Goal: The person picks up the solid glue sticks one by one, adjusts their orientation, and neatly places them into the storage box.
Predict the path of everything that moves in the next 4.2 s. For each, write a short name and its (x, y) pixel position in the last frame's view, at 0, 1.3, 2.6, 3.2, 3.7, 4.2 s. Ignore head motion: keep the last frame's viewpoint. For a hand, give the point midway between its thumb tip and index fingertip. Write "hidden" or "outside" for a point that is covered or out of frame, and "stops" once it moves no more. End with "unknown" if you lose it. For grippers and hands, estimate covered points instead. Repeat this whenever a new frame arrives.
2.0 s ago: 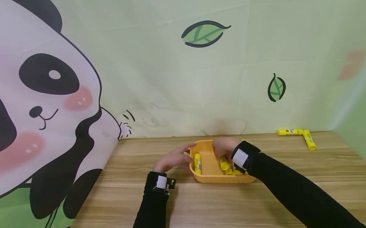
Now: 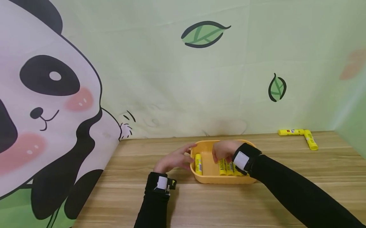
right hand: (211, 159) (216, 142) (240, 126) (265, 116) (285, 112) (299, 113)

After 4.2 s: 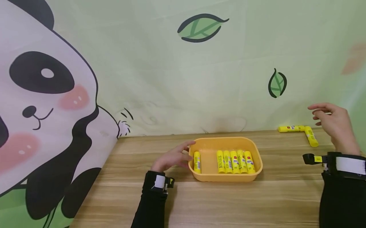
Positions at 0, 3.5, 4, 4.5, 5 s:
yellow glue stick: (311, 136) hidden hidden hidden (304, 128)

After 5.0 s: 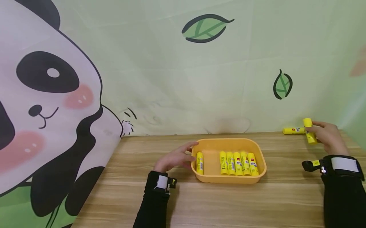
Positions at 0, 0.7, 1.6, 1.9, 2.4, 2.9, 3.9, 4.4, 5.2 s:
yellow glue stick: (310, 131) (301, 128) (287, 127) (281, 128) (275, 129) (261, 133) (243, 141) (231, 146) (224, 154)
right hand: (300, 123) (289, 120) (273, 120) (268, 121) (261, 122) (247, 127) (229, 135) (219, 140) (214, 149)

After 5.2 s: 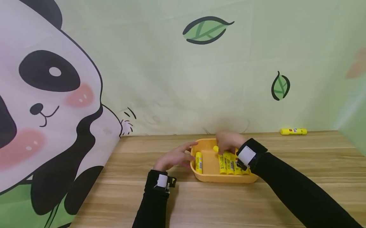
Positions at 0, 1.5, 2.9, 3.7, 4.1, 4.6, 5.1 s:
yellow glue stick: (223, 154) (216, 164) stops
right hand: (213, 149) (208, 158) (206, 154) (210, 139) (217, 134) (223, 131) (235, 125)

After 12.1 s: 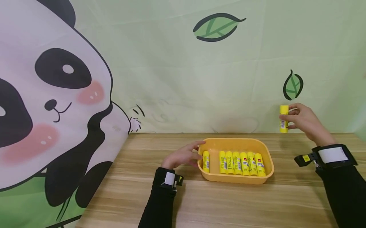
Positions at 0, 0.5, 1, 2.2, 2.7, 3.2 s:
yellow glue stick: (284, 119) (276, 119) (271, 118) (257, 121) (249, 123) (241, 127)
right hand: (273, 112) (266, 112) (261, 112) (245, 115) (238, 117) (231, 121)

